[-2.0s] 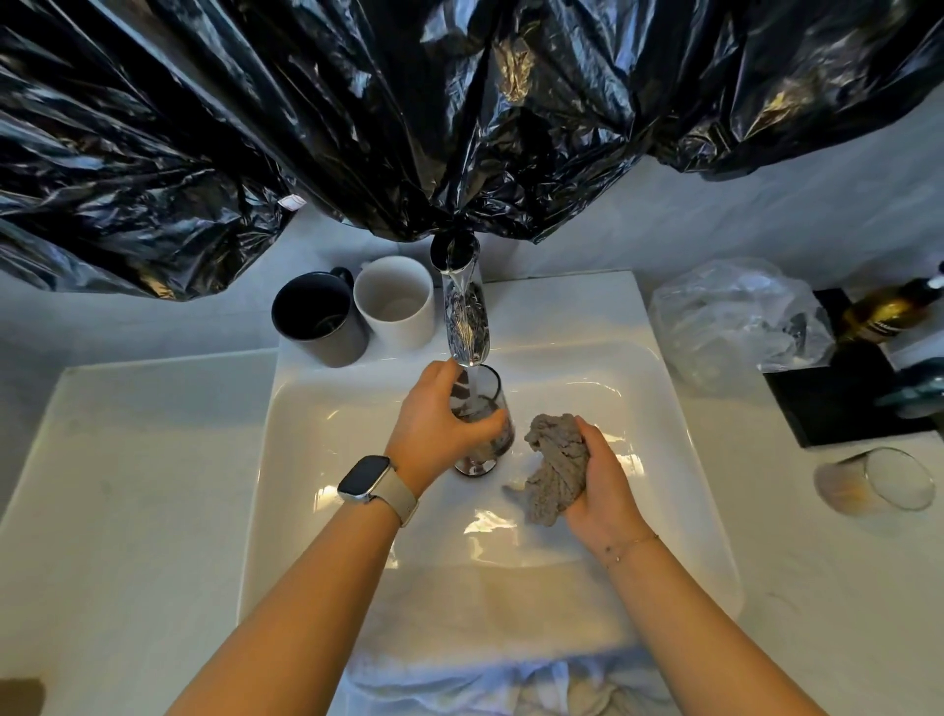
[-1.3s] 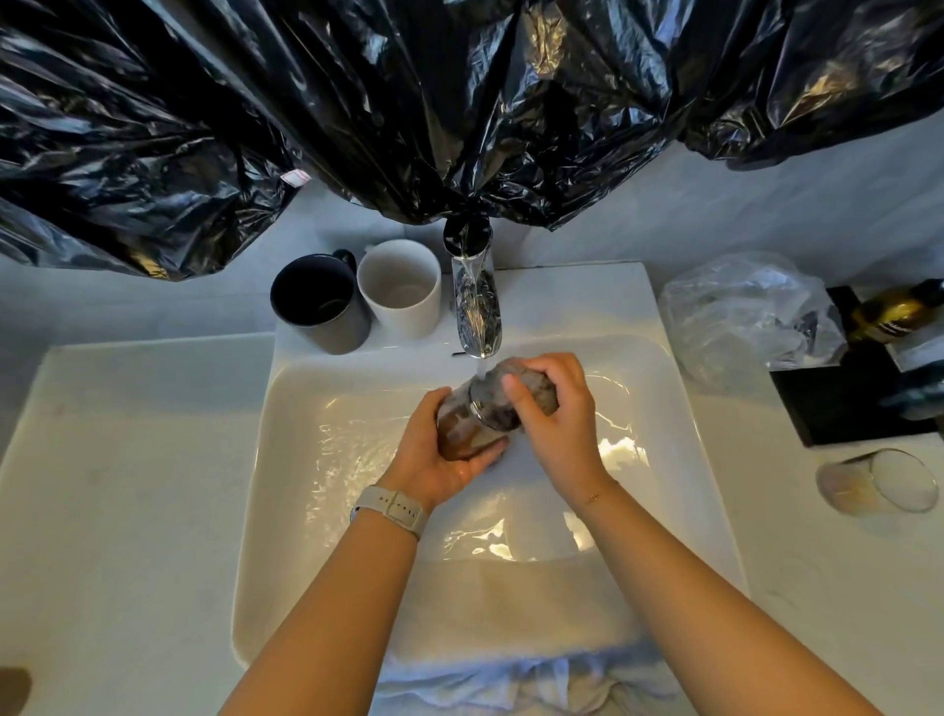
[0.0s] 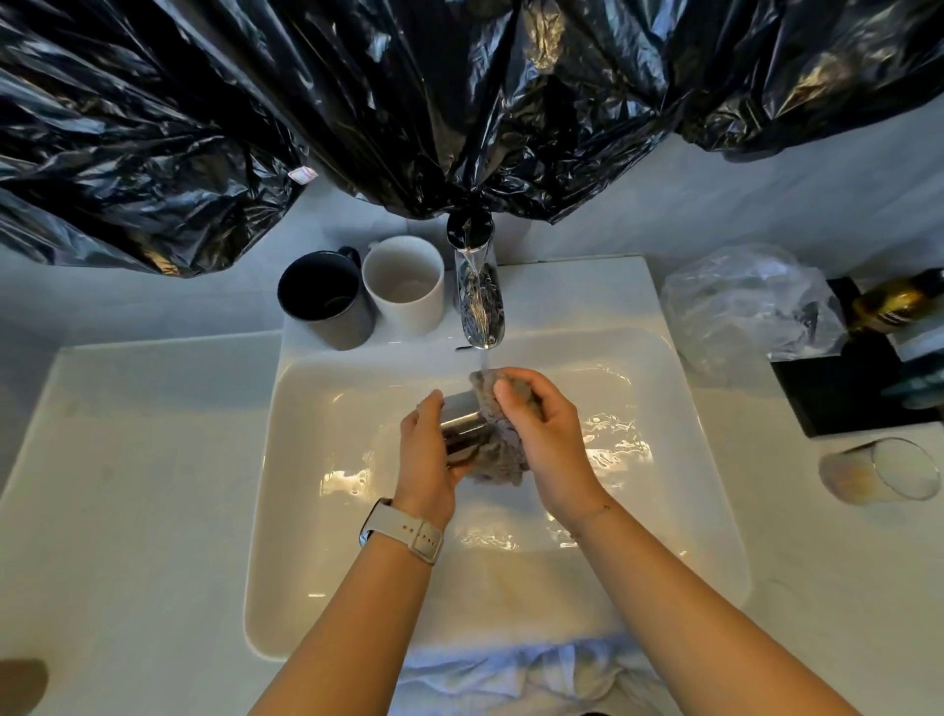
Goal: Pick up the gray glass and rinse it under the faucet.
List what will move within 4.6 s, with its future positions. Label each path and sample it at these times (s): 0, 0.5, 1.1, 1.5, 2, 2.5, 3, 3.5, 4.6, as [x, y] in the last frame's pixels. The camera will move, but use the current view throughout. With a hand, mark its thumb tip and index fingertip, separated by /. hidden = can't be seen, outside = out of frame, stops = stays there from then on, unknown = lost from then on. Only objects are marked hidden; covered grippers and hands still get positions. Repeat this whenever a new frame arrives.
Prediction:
gray tinted glass: [468, 422] [480, 413] [479, 410] [476, 411] [485, 408] [471, 390] [478, 404] [472, 393] [448, 453]
gray cleaning cloth: [500, 430] [514, 427] [516, 430] [514, 422] [515, 452] [513, 426] [509, 413] [500, 465] [632, 467]
left hand: [442, 394]/[457, 404] [490, 400]/[463, 373] [494, 394]/[472, 369] [447, 372]/[451, 376] [477, 379]/[465, 364] [491, 381]/[472, 357] [473, 368]/[474, 372] [512, 420]/[485, 381] [473, 477]/[438, 454]
right hand: [497, 382]/[491, 377] [491, 371]/[458, 399] [480, 373]/[457, 401] [518, 364]/[482, 388] [490, 364]/[479, 380] [470, 358]/[454, 381] [495, 364]/[496, 371] [492, 386]/[464, 401] [614, 414]/[607, 424]

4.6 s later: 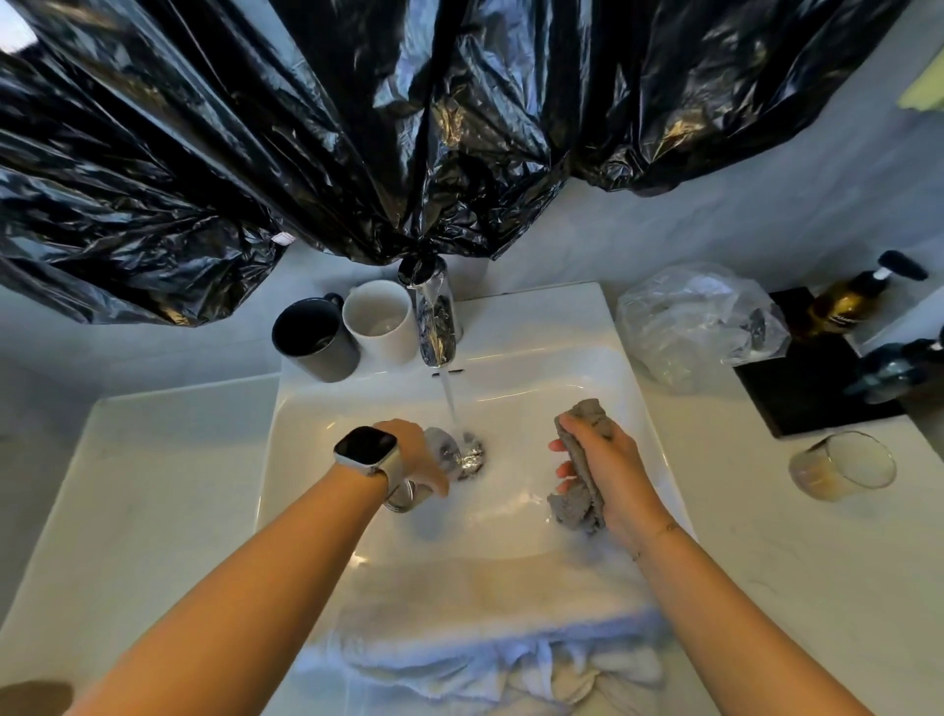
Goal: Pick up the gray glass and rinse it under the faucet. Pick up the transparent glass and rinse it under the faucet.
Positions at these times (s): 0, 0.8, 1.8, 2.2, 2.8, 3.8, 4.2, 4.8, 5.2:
gray tinted glass: [423, 466] [524, 313] [506, 307] stops
transparent glass: [841, 465] [841, 465] [841, 465] [841, 465] [843, 453] [448, 473] [419, 458] [436, 423] [465, 414]
gray cleaning cloth: [583, 466] [614, 463] [813, 517] outside outside [540, 475] [538, 483] [547, 479] [526, 431]
left hand: [448, 488]/[415, 468] [560, 329]/[505, 299] [639, 479]/[643, 456] [833, 492]/[828, 459] [899, 479]/[845, 418] [483, 505]/[443, 447] [430, 488]/[421, 437] [455, 449]/[437, 394] [488, 439]/[468, 383]
right hand: [562, 419]/[560, 430] [604, 422]/[610, 438] [809, 466]/[801, 456] outside outside [520, 433]/[517, 432] [528, 427]/[512, 441] [523, 436]/[524, 433] [479, 400]/[495, 406]

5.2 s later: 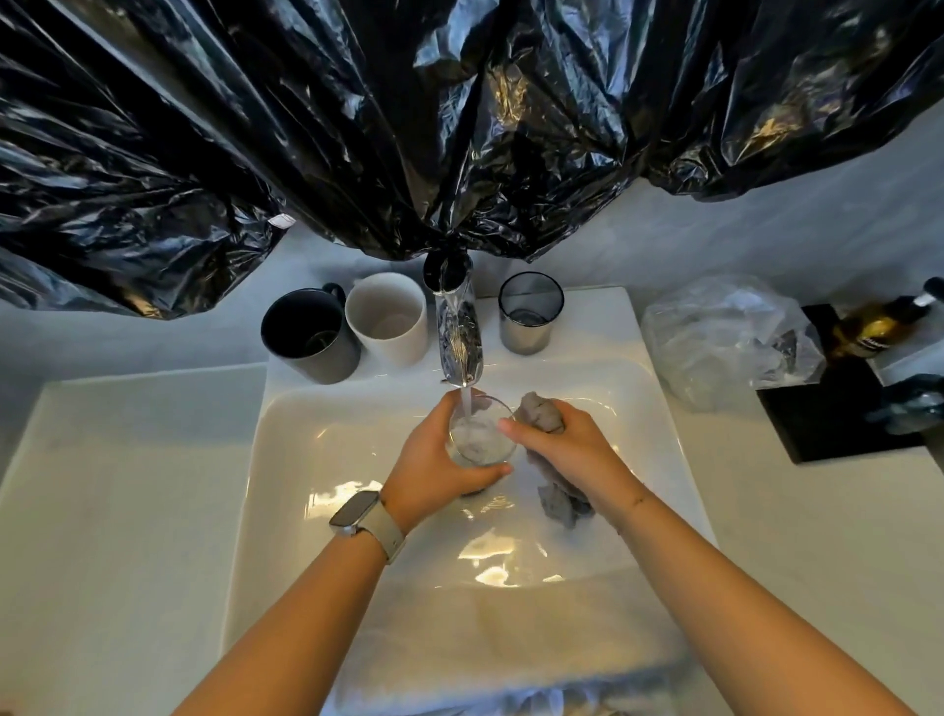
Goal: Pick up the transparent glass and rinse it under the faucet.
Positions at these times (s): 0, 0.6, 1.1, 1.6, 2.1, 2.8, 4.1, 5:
transparent glass: [481, 433] [462, 428] [468, 462] [427, 448] hidden hidden hidden hidden
gray cleaning cloth: [552, 458] [522, 450] [544, 412] [474, 444] [477, 452] [474, 453] [463, 462] [461, 442]
left hand: [509, 465]/[487, 399] [422, 395]/[476, 411] [446, 432]/[471, 447] [450, 407]/[471, 426] [442, 395]/[453, 415] [429, 395]/[441, 413] [416, 410]/[442, 427] [417, 408]/[431, 426]
right hand: [501, 420]/[516, 426] [495, 418]/[498, 438] [565, 357]/[517, 379] [479, 458]/[483, 424] [455, 424]/[443, 428] [442, 404]/[429, 411] [438, 411]/[431, 428] [476, 386]/[460, 421]

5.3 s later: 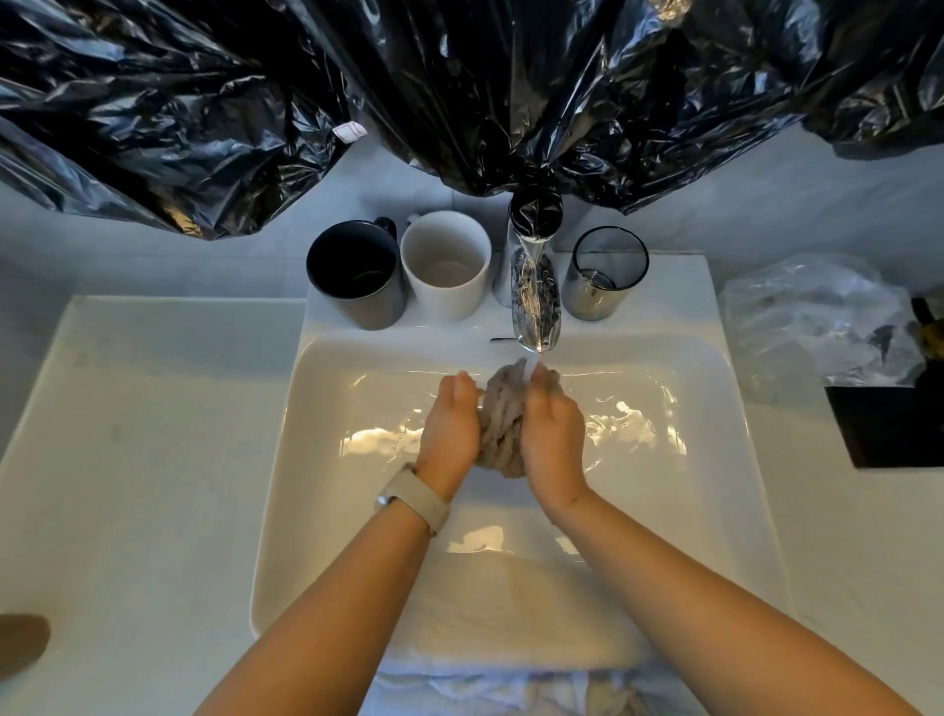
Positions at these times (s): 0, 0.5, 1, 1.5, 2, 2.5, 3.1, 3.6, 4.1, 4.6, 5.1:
transparent glass: hidden [466, 398] hidden hidden hidden hidden hidden hidden hidden [483, 410] [486, 414]
gray cleaning cloth: [507, 418] [506, 417] [515, 418] [521, 423] [514, 412] [520, 416] [519, 414] [520, 415] [507, 420] [522, 416] [537, 419]
left hand: [461, 376]/[484, 398] [470, 380]/[468, 380] [473, 375]/[481, 393] [475, 366]/[492, 388] [481, 353]/[503, 377] [476, 353]/[503, 381] [484, 355]/[490, 376] [476, 357]/[503, 378] [472, 367]/[517, 387] [463, 365]/[489, 384] [491, 373]/[499, 386]
right hand: [535, 362]/[510, 410] [501, 361]/[483, 381] [529, 354]/[505, 387] [489, 399]/[482, 391] [494, 384]/[487, 373] [501, 381]/[494, 379] [504, 362]/[492, 375] [501, 387]/[497, 379] [493, 384]/[490, 376] [521, 402]/[503, 397] [563, 354]/[541, 392]

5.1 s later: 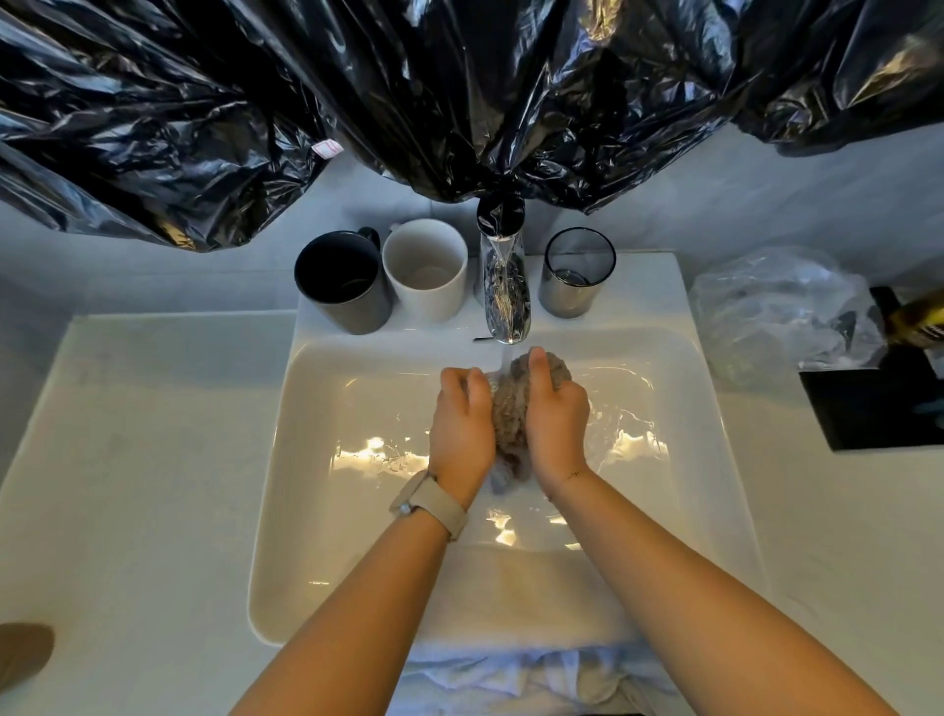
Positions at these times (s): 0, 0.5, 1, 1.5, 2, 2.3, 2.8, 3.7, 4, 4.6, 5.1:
transparent glass: [470, 409] [473, 411] [499, 429] [505, 390] [514, 409] [513, 397] [493, 405] [488, 415] [487, 418] [481, 420] [490, 411]
gray cleaning cloth: [516, 410] [515, 401] [540, 378] [603, 426] [604, 415] [600, 425] [534, 391] [530, 406] [556, 394] [527, 403] [525, 415]
left hand: [472, 369]/[480, 382] [443, 369]/[454, 377] [531, 434]/[506, 385] [537, 425]/[496, 355] [527, 393]/[496, 337] [491, 361]/[513, 377] [483, 380]/[504, 396] [473, 384]/[484, 398] [465, 382]/[471, 393] [467, 362]/[466, 374] [476, 356]/[475, 366]
right hand: [538, 348]/[519, 385] [553, 338]/[530, 351] [521, 344]/[515, 365] [595, 443]/[624, 437] [613, 376]/[598, 368] [602, 365]/[576, 363] [503, 381]/[526, 399] [518, 358]/[519, 383] [584, 354]/[549, 345] [500, 369]/[554, 329] [494, 377]/[500, 346]

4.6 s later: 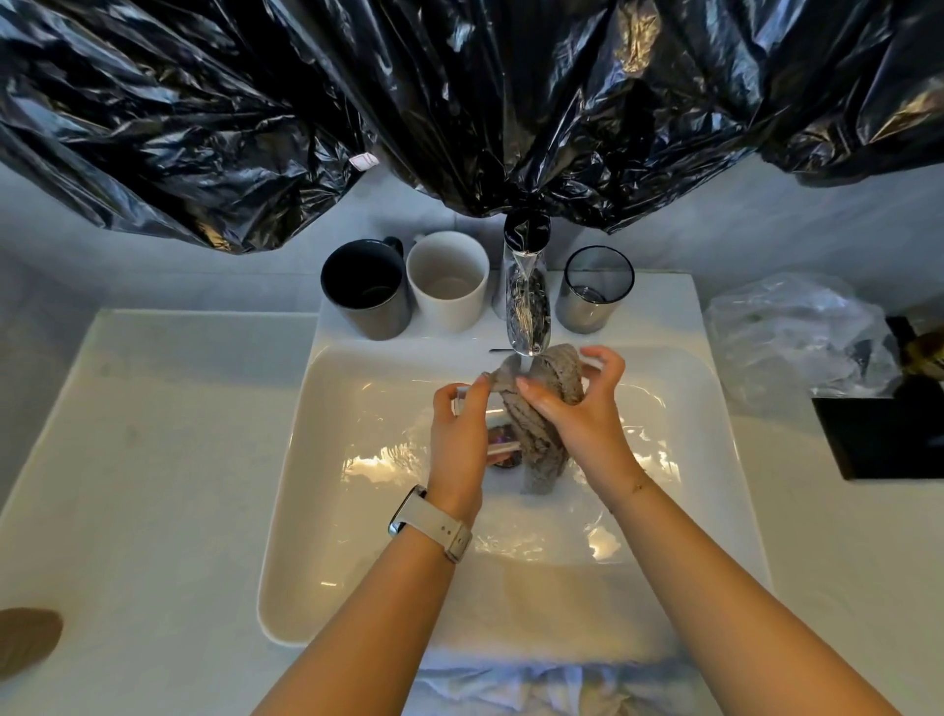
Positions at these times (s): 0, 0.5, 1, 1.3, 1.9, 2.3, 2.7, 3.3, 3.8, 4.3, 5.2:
transparent glass: [496, 430] [505, 421] [490, 423] [482, 409] [477, 411] [470, 401] [480, 399] [492, 427] [493, 429] [498, 418] [498, 417]
gray cleaning cloth: [541, 415] [540, 426] [518, 400] [512, 456] [512, 405] [506, 450] [517, 441] [528, 413] [532, 436] [522, 400] [544, 477]
left hand: [485, 372]/[481, 384] [493, 367]/[491, 377] [485, 382]/[505, 398] [498, 388]/[484, 382] [466, 362]/[481, 377] [487, 369]/[480, 368] [500, 368]/[487, 361] [483, 387]/[503, 401] [519, 407]/[515, 424] [497, 372]/[525, 382] [490, 376]/[528, 399]
right hand: [517, 380]/[571, 343] [512, 387]/[518, 357] [490, 402]/[508, 367] [493, 385]/[476, 403] [480, 391]/[505, 337] [488, 374]/[462, 388] [502, 360]/[470, 383] [502, 404]/[517, 362] [517, 361]/[506, 387] [508, 388]/[510, 375] [532, 395]/[523, 436]

